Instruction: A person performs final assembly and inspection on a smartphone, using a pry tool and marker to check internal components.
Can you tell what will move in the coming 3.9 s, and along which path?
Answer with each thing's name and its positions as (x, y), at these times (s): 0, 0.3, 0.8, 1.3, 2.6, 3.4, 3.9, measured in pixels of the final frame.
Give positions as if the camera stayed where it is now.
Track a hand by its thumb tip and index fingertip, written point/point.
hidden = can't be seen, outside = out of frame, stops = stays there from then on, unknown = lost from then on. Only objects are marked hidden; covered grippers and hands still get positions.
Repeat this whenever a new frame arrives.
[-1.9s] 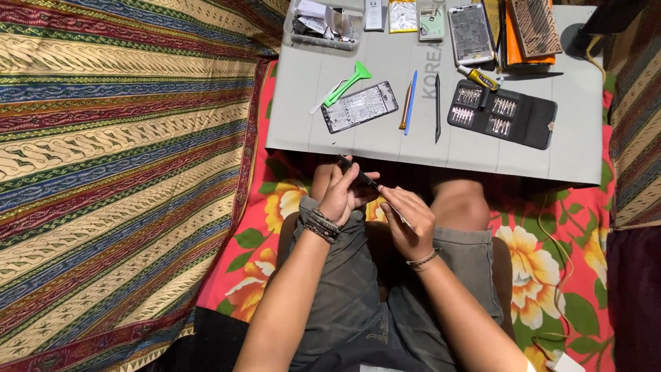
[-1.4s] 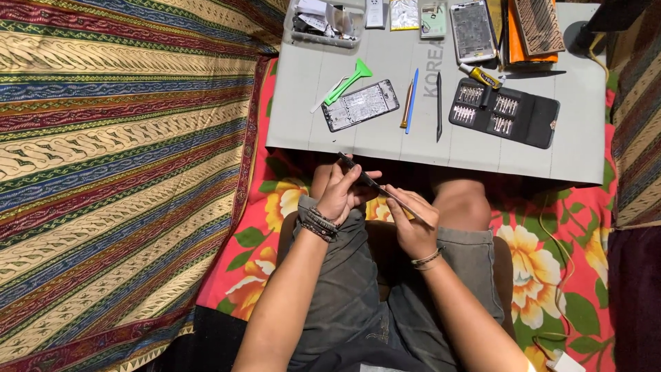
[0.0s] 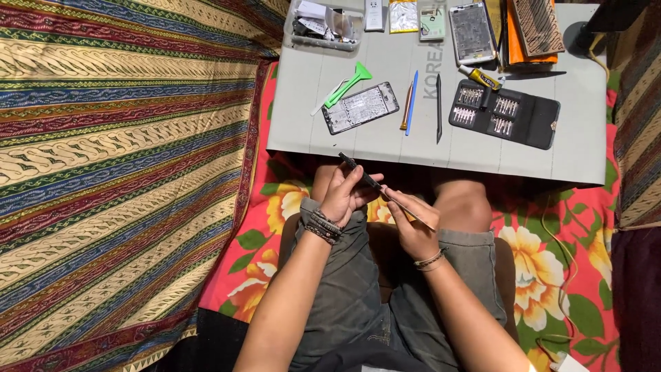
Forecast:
flat metal pry tool with white label: (409, 211) (408, 211) (401, 213) (394, 214) (401, 210) (400, 210) (418, 199)
left hand: (361, 166)/(357, 163) (361, 165)/(357, 163) (360, 165)/(355, 163) (356, 165)/(354, 162) (348, 161)/(368, 169) (348, 160)/(368, 171) (342, 162)/(364, 163)
right hand: (387, 201)/(384, 192) (388, 201)/(384, 192) (385, 200)/(382, 192) (382, 200)/(379, 193) (384, 201)/(382, 191) (384, 198)/(380, 189) (401, 194)/(395, 185)

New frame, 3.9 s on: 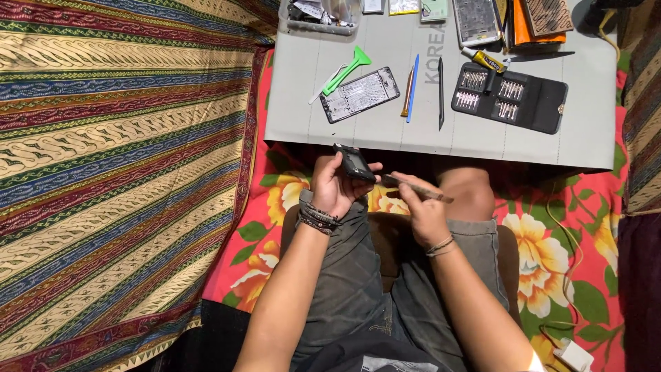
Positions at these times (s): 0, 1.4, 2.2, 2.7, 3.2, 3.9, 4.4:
black smartphone: (356, 163) (386, 176) (382, 171) (379, 172) (379, 173) (383, 178) (381, 178)
flat metal pry tool with white label: (417, 189) (425, 196) (428, 205) (419, 202) (425, 199) (419, 201) (404, 207)
left hand: (340, 152)/(362, 153) (398, 197)/(380, 160) (390, 189)/(373, 151) (381, 188)/(372, 153) (390, 193)/(374, 154) (391, 197)/(375, 164) (388, 198)/(377, 165)
right hand: (399, 185)/(393, 175) (408, 185)/(408, 178) (407, 190)/(405, 186) (403, 191)/(397, 186) (404, 187)/(401, 179) (403, 186)/(401, 179) (398, 187)/(394, 179)

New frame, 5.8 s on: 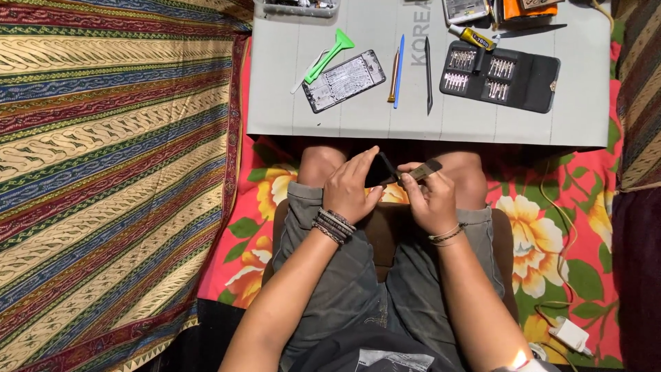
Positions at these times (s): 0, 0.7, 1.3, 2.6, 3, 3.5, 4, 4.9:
black smartphone: (380, 169) (376, 166) (373, 165) (372, 162) (357, 161) (349, 154) (350, 153) (354, 156)
flat metal pry tool with white label: (418, 173) (422, 190) (424, 184) (414, 192) (443, 170) (428, 174) (414, 171) (394, 182)
left hand: (380, 188)/(377, 146) (385, 191)/(368, 150) (383, 184)/(363, 145) (378, 181)/(359, 142) (363, 167)/(350, 136) (336, 151)/(354, 137) (338, 149)/(353, 140) (355, 158)/(345, 140)
right hand: (405, 175)/(400, 170) (392, 175)/(398, 171) (392, 174)/(397, 170) (388, 178)/(390, 174) (418, 160)/(416, 155) (406, 167)/(405, 159) (398, 168)/(397, 158) (371, 180)/(373, 172)

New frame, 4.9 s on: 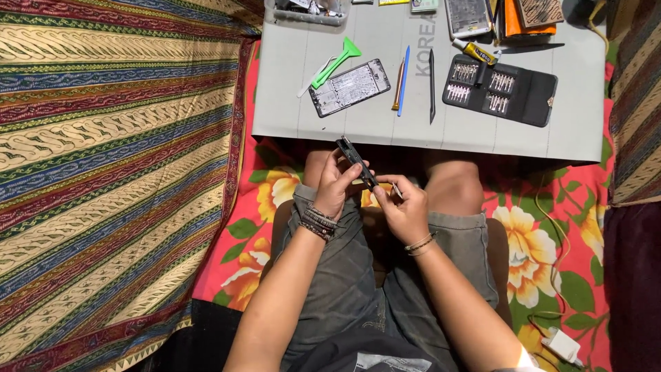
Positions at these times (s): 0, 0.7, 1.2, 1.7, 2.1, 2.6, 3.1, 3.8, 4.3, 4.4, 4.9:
black smartphone: (357, 163) (350, 168) (349, 176) (369, 179) (372, 179) (371, 181) (365, 179) (375, 190) (375, 191) (376, 189) (360, 171)
flat metal pry tool with white label: (397, 190) (394, 184) (421, 181) (423, 181) (426, 180) (420, 188) (434, 176) (433, 184) (429, 181) (434, 175) (422, 175)
left hand: (358, 165)/(349, 147) (346, 163)/(356, 155) (355, 169)/(356, 173) (382, 170)/(381, 173) (382, 174)/(386, 171) (378, 178)/(382, 174) (373, 172)/(376, 167) (388, 188)/(389, 183) (387, 186)/(385, 182) (393, 182)/(390, 179) (366, 172)/(364, 157)
right hand: (374, 187)/(376, 179) (378, 184)/(376, 185) (403, 173)/(398, 170) (400, 174)/(398, 164) (400, 172)/(398, 166) (395, 175)/(391, 170) (415, 169)/(411, 162) (409, 174)/(410, 169) (403, 170)/(400, 165) (414, 168)/(409, 162) (402, 172)/(398, 166)

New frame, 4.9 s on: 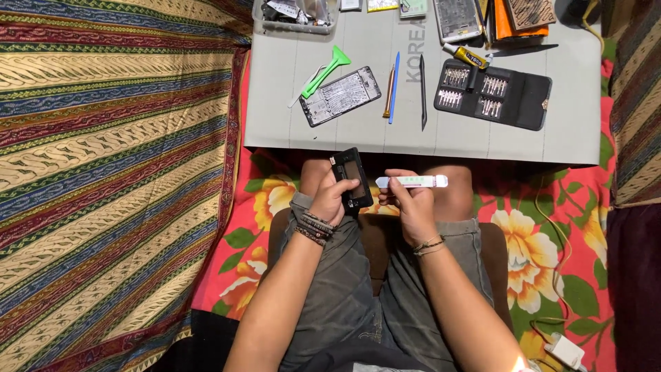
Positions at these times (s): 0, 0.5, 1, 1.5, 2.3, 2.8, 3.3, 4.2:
black smartphone: (351, 179) (352, 178) (350, 175) (356, 171) (361, 173) (367, 182) (375, 180) (378, 174)
flat metal pry tool with white label: (412, 182) (404, 188) (414, 183) (399, 192) (402, 192) (403, 193) (413, 191) (422, 194)
left hand: (357, 179)/(354, 164) (359, 179)/(354, 162) (356, 176)/(350, 160) (353, 173)/(352, 148) (348, 169)/(354, 148) (354, 173)/(363, 156) (360, 174)/(368, 158) (363, 170)/(362, 156)
right hand: (392, 179)/(389, 172) (383, 188)/(381, 178) (392, 182)/(391, 171) (382, 185)/(380, 172) (379, 185)/(380, 178) (372, 187)/(380, 186) (386, 180)/(391, 182) (394, 179)/(399, 177)

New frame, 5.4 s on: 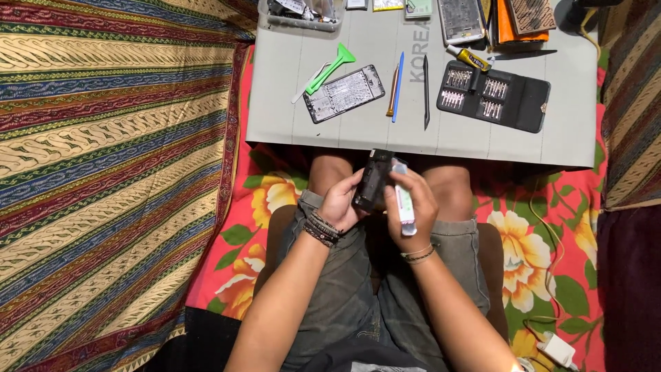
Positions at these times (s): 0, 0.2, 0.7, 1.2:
flat metal pry tool with white label: (404, 199) (407, 197) (394, 203) (424, 186)
left hand: (364, 172)/(376, 168) (362, 171)/(379, 167) (358, 163)/(384, 162) (360, 169)/(372, 155)
right hand: (387, 186)/(391, 173) (393, 184)/(397, 171) (381, 191)/(383, 177) (412, 173)/(416, 158)

